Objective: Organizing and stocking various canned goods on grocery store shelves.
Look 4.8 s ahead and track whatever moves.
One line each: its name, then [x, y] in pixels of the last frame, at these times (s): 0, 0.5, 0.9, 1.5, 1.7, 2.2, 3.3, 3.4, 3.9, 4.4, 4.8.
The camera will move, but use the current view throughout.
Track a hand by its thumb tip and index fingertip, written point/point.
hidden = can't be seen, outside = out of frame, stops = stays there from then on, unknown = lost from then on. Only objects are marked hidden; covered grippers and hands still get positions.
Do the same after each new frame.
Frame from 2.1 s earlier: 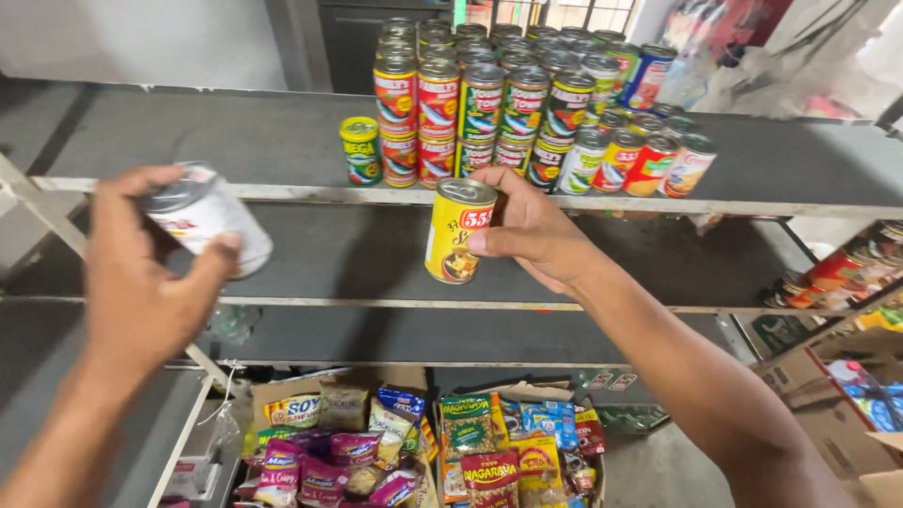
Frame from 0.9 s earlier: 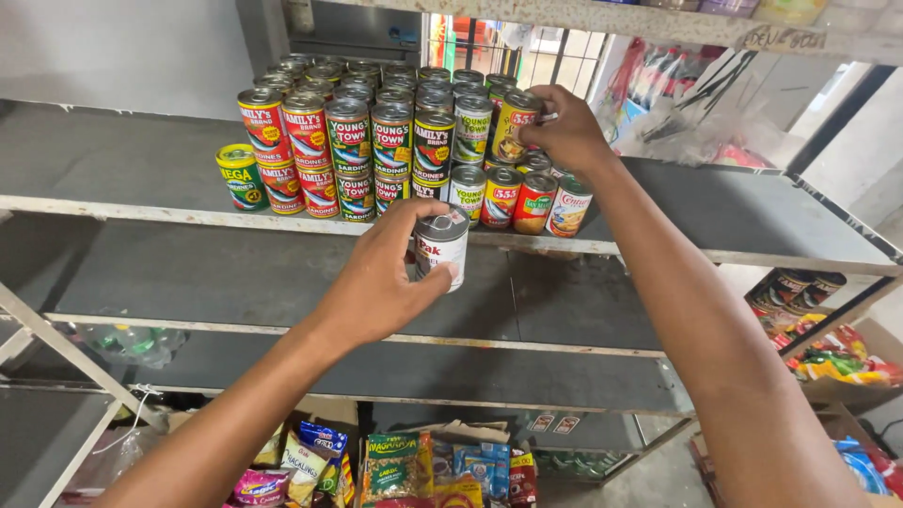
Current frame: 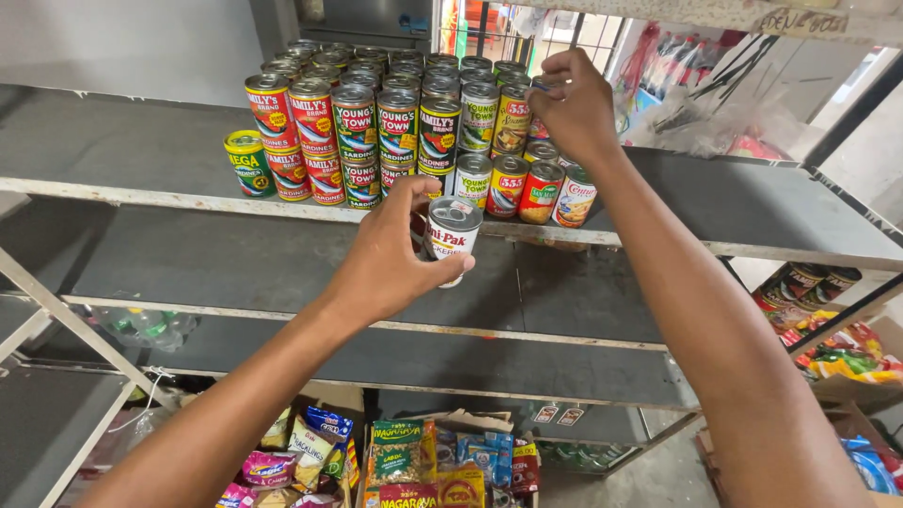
white Uni-Pak mackerel can: [451, 240] [460, 258] [486, 247] [511, 264] [515, 281] [441, 291] outside outside outside [187, 316] [477, 174]
left hand: [467, 262]/[432, 188] [473, 279]/[437, 194] [494, 289]/[456, 213] [491, 302]/[482, 255] [489, 320]/[482, 253] [429, 327]/[407, 261] outside outside outside [195, 347]/[198, 285] [315, 326]/[312, 272]
right hand: [531, 99]/[546, 71] [465, 260]/[461, 225] [499, 240]/[501, 209] [543, 247]/[516, 218] [538, 273]/[510, 236] [468, 268]/[438, 233] outside outside outside [229, 322]/[216, 277] [515, 172]/[506, 141]

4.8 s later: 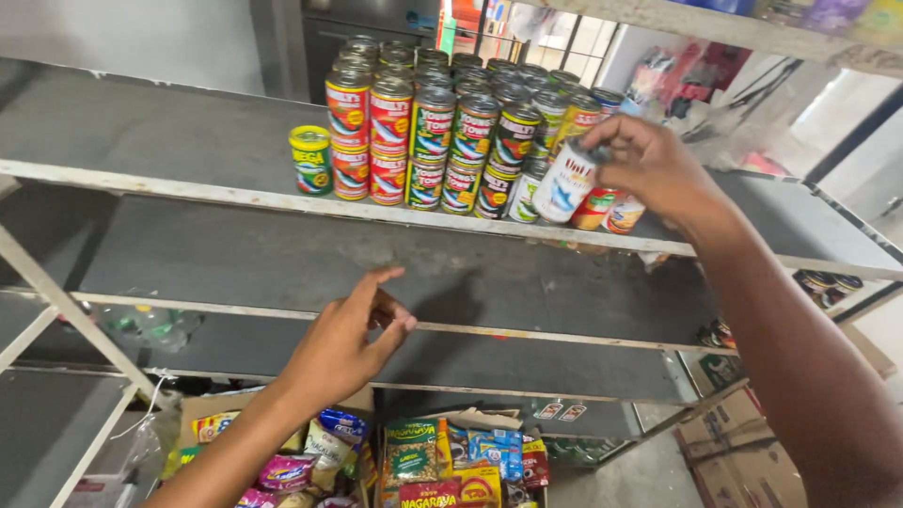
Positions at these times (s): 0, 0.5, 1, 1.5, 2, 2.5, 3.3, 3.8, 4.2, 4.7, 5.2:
white Uni-Pak mackerel can: [570, 179] [622, 134] stops
left hand: [409, 325]/[402, 271] [427, 326]/[411, 282] [438, 329]/[424, 290] [423, 339]/[412, 301] [318, 350]/[303, 313] outside outside outside outside outside outside
right hand: [594, 178]/[585, 148] [628, 128]/[624, 108] [618, 129]/[619, 114] [634, 110]/[645, 86] [448, 147]/[445, 139] outside outside outside outside outside outside

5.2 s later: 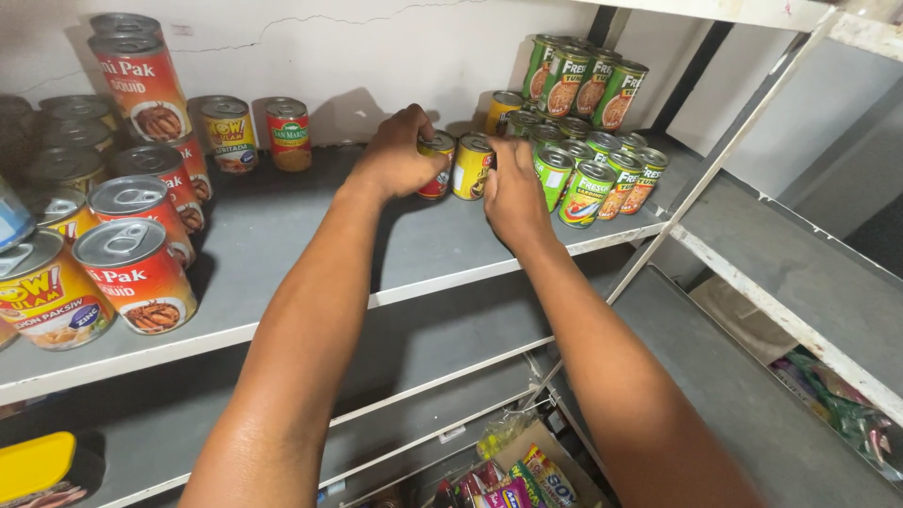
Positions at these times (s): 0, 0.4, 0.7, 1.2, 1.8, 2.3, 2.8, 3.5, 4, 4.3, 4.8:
yellow and red 555 sardines can: [435, 165] [435, 165] [434, 164] [595, 219] [818, 294] hidden hidden hidden outside outside outside
yellow 555 Spanish-style sardines can: [473, 167] [475, 166] [479, 167] [880, 369] hidden hidden hidden hidden hidden hidden hidden
right hand: [491, 172]/[491, 138] [481, 178]/[491, 143] [474, 181]/[497, 158] [809, 390]/outside unknown

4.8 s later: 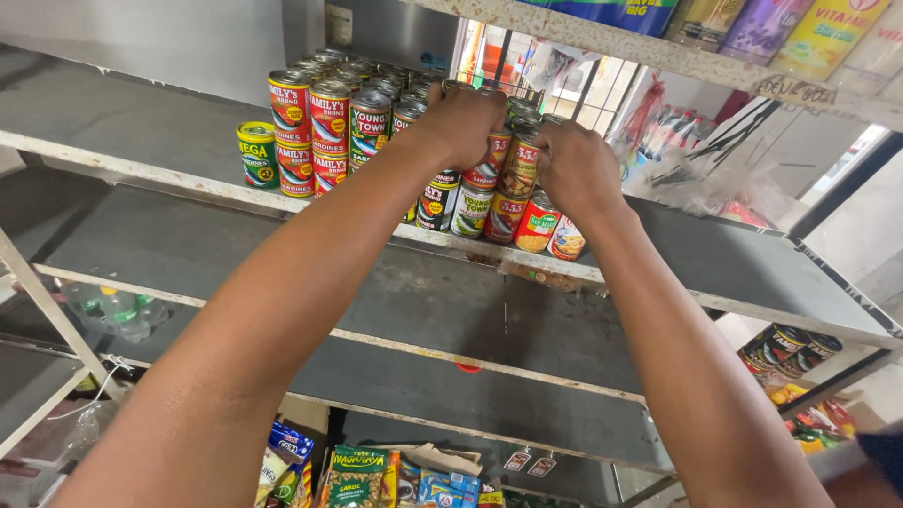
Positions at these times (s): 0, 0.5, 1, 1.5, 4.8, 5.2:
yellow and red 555 sardines can: [488, 158] [487, 156] [489, 140] [500, 144] [595, 190] [595, 190]
left hand: [476, 143]/[492, 127] [482, 145]/[487, 128] [492, 125]/[490, 107] [505, 125]/[501, 100] unknown
right hand: [536, 157]/[538, 146] [536, 156]/[539, 147] [538, 156]/[538, 146] [572, 134]/[567, 97] [598, 225]/[611, 215] [574, 198]/[583, 202]

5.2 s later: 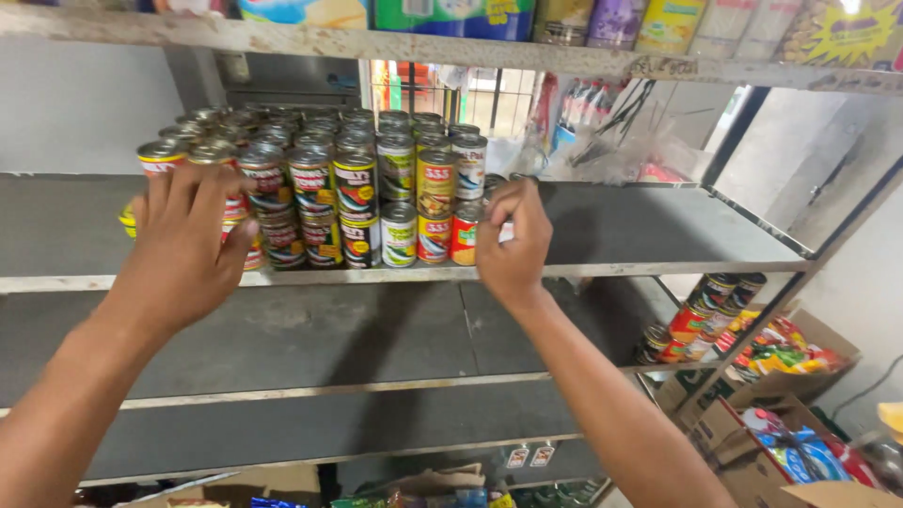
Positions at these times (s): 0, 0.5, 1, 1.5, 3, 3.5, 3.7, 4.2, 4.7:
left hand: [249, 230]/[244, 185] outside unknown
right hand: [494, 216]/[502, 220] outside outside unknown

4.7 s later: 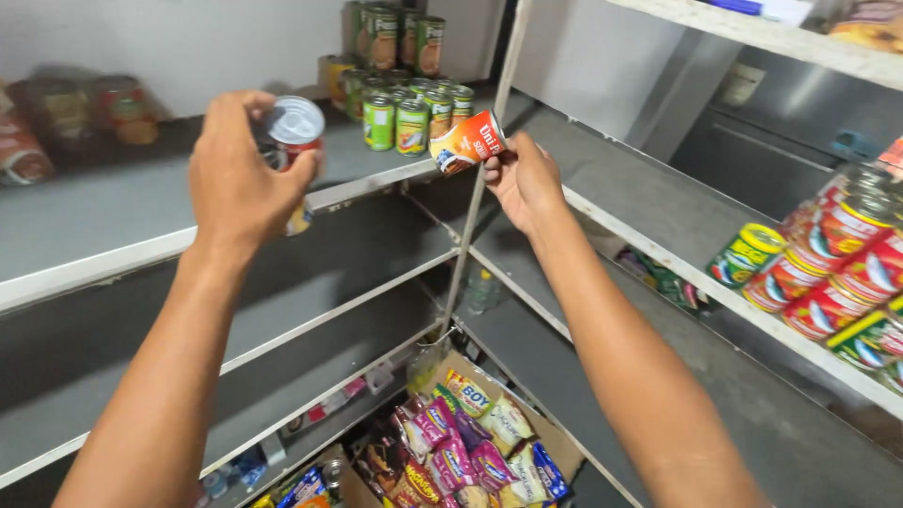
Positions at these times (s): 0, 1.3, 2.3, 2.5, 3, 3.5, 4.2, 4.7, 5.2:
red-orange Uni-Pak squid can: [467, 143] outside outside outside outside outside outside outside outside
red-orange Uni-Pak squid can: [295, 137] outside outside outside outside outside outside outside outside
red-orange Uni-Pak squid can: [292, 209] outside outside outside outside outside outside outside outside
left hand: [307, 155]/[263, 108] outside outside outside outside outside outside outside outside
right hand: [507, 139]/[505, 144] outside outside outside outside outside outside outside outside

